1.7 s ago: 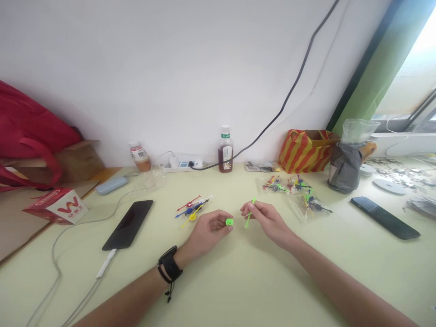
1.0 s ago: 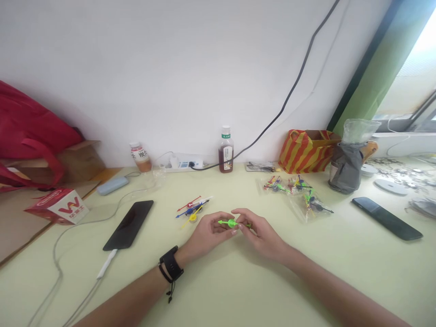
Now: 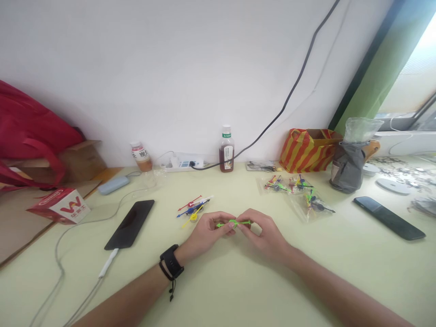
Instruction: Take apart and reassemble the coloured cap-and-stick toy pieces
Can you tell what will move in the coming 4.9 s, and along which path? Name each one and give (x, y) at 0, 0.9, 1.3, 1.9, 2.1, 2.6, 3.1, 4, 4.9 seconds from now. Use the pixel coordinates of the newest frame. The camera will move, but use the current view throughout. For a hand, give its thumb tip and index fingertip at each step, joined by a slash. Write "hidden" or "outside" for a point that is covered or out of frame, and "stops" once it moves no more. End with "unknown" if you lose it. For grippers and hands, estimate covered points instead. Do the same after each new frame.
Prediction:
green plastic arrow stick: (234, 223) (236, 226) (237, 232) (236, 228) (235, 227) (233, 223) (234, 223) (235, 226) (240, 217)
white cap-and-stick toy: (203, 201) (203, 201) (203, 201) (203, 201) (203, 201) (203, 201) (203, 201) (203, 201) (212, 202)
blue cap-and-stick toy: (190, 211) (190, 211) (190, 211) (190, 211) (190, 211) (190, 211) (190, 211) (190, 211) (182, 215)
left hand: (236, 225)/(239, 222) (235, 232)/(236, 229) (241, 240)/(239, 235) (235, 230)/(234, 222) (234, 229)/(233, 221) (234, 227)/(233, 219) (234, 227)/(233, 219) (234, 228)/(234, 221) (220, 215)/(223, 209)
right hand: (242, 226)/(237, 227) (241, 221)/(243, 220) (241, 223)/(242, 218) (249, 220)/(253, 192) (251, 216)/(243, 232) (250, 214)/(259, 235) (240, 229)/(237, 217) (237, 228)/(237, 230) (247, 221)/(246, 225)

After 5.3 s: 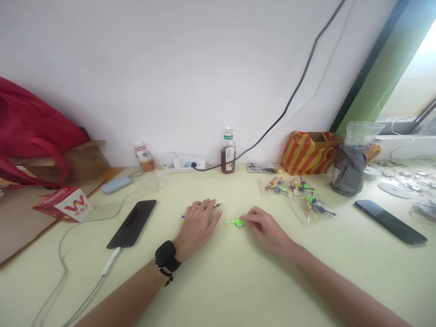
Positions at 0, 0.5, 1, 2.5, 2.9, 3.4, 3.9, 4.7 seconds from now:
green plastic arrow stick: (238, 223) (237, 223) (237, 227) (241, 227) (242, 228) (242, 232) (242, 233) (245, 231)
red cap-and-stick toy: (202, 208) (216, 215) (231, 221) (238, 222) (238, 217) (235, 222) (231, 224) (231, 224)
white cap-and-stick toy: (218, 203) (232, 215) hidden hidden (242, 223) (243, 225) (240, 227) hidden
blue cap-and-stick toy: (197, 218) (212, 223) (228, 228) (235, 231) (231, 228) (238, 231) (235, 231) (238, 228)
black cap-and-stick toy: hidden hidden (218, 232) (221, 230) (221, 229) (224, 229) (224, 230) (225, 227)
left hand: (220, 213)/(219, 203) (230, 227)/(233, 211) (235, 241)/(238, 213) (233, 232)/(238, 219) (232, 238)/(226, 216) (235, 238)/(227, 226) (237, 237)/(235, 225) (235, 231)/(236, 226)
right hand: (251, 223)/(238, 224) (247, 225)/(242, 227) (245, 233)/(236, 210) (241, 233)/(233, 220) (241, 241)/(236, 217) (243, 236)/(234, 225) (242, 237)/(231, 225) (239, 235)/(234, 231)

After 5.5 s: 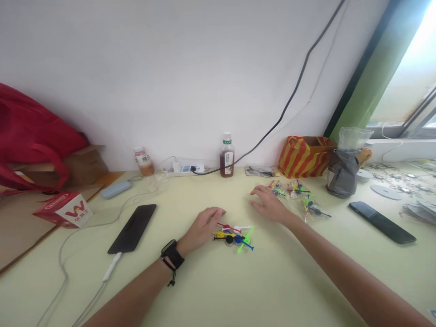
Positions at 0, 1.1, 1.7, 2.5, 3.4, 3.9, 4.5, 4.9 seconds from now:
clear plastic bag: hidden (244, 198) (232, 178) (229, 189) (231, 203) (228, 198) (226, 196) (219, 186)
left hand: (222, 211)/(228, 215) (244, 181)/(242, 188) (230, 181)/(226, 185) (205, 165)/(209, 172) (225, 180)/(222, 188) (222, 176)/(221, 182) (219, 175)/(219, 182) (217, 169)/(215, 176)
right hand: (252, 202)/(250, 196) (243, 183)/(239, 172) (232, 175)/(232, 173) (237, 180)/(240, 188) (230, 184)/(232, 190) (240, 167)/(239, 169) (237, 184)/(243, 190) (226, 188)/(226, 193)

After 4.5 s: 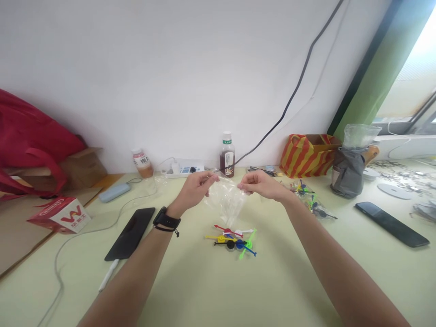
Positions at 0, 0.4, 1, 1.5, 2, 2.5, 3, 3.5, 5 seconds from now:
red cap-and-stick toy: (227, 231) (227, 231) (227, 231) (227, 231) (227, 231) (227, 231) (227, 231) (228, 231) (227, 197)
clear plastic bag: (227, 200) (219, 189) (225, 177) (228, 181) (229, 177) (227, 185) (217, 187) (213, 191) (222, 197)
left hand: (219, 178)/(219, 184) (217, 171)/(215, 178) (207, 163)/(216, 165) (214, 164)/(229, 169) (209, 163)/(222, 161) (232, 202)/(241, 171) (214, 200)/(209, 173) (215, 203)/(216, 184) (231, 204)/(241, 190)
right hand: (238, 187)/(244, 193) (226, 191)/(227, 196) (237, 173)/(238, 172) (246, 178)/(226, 179) (253, 166)/(224, 177) (242, 161)/(223, 190) (233, 189)/(240, 199) (238, 240)/(240, 233) (245, 187)/(248, 192)

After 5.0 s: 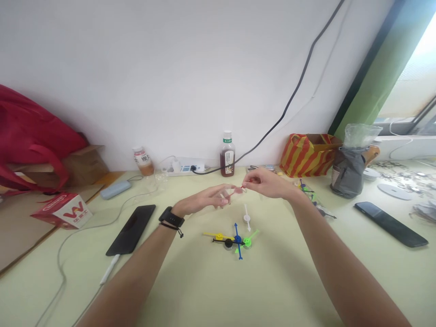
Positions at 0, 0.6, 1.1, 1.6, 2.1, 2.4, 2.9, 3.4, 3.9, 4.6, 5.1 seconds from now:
red cap-and-stick toy: (225, 195) (207, 204) (205, 204) (213, 206) (215, 208) (214, 208) (212, 207) hidden hidden hidden hidden
white cap-and-stick toy: (247, 218) (247, 218) (245, 202) (237, 181) (224, 193) (216, 203) (217, 197) (212, 185) (218, 189) (226, 195) (231, 199)
yellow cap-and-stick toy: (219, 236) (219, 236) (219, 236) (219, 236) (219, 236) (219, 236) (219, 236) (219, 236) (215, 230) (212, 226) (235, 172)
black cap-and-stick toy: (228, 243) (228, 243) (228, 243) (228, 243) (228, 243) (228, 243) (228, 243) (228, 243) (226, 234) (221, 238) (221, 238)
clear plastic bag: (221, 195) (215, 197) (213, 198) (218, 199) (217, 201) (215, 203) (214, 200) (211, 187) (218, 199) (220, 196) (223, 199)
left hand: (229, 202)/(240, 189) (220, 197)/(229, 189) (219, 196)/(227, 188) (224, 196)/(235, 186) (225, 193)/(238, 188) (222, 191)/(235, 188) (220, 187)/(228, 198) (217, 183)/(218, 178) (228, 210)/(229, 193) (228, 206)/(229, 193) (233, 206)/(232, 196)
right hand: (244, 186)/(247, 191) (249, 198)/(242, 198) (248, 193)/(250, 194) (245, 174)/(247, 174) (236, 186)/(234, 187) (232, 181)/(233, 183) (243, 180)/(238, 176) (228, 250)/(229, 239) (226, 234)/(227, 238) (218, 229)/(221, 229) (245, 171)/(239, 173)

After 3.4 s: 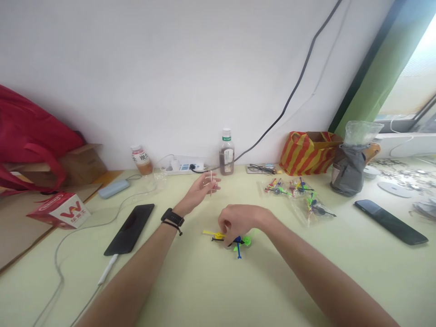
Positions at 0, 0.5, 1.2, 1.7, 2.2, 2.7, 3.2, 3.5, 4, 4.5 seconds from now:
white cap-and-stick toy: (211, 183) (218, 188) (226, 193) (230, 198) (228, 201) (231, 198) (225, 197) (224, 196) (225, 196) (226, 201)
yellow cap-and-stick toy: (218, 235) (214, 229) (211, 224) (234, 170) (228, 185) (226, 194) (231, 190) (229, 194) (232, 193) hidden
clear plastic bag: (211, 185) (218, 198) (219, 195) (222, 198) stops
left hand: (216, 182)/(217, 176) (228, 208)/(229, 191) (228, 205)/(228, 191) (233, 204)/(232, 195) (234, 211)/(234, 196) (234, 206)/(234, 192) (233, 211)/(233, 187) (233, 209)/(231, 187) (232, 204)/(230, 188) (233, 206)/(232, 195)
right hand: (227, 249)/(228, 238) (225, 232)/(226, 237) (218, 227)/(220, 228) (244, 169)/(238, 171) (237, 182)/(233, 184) (237, 181)/(237, 184) (237, 181)/(236, 186) (237, 175)/(236, 179) (238, 177)/(236, 181) (236, 198)/(228, 201)

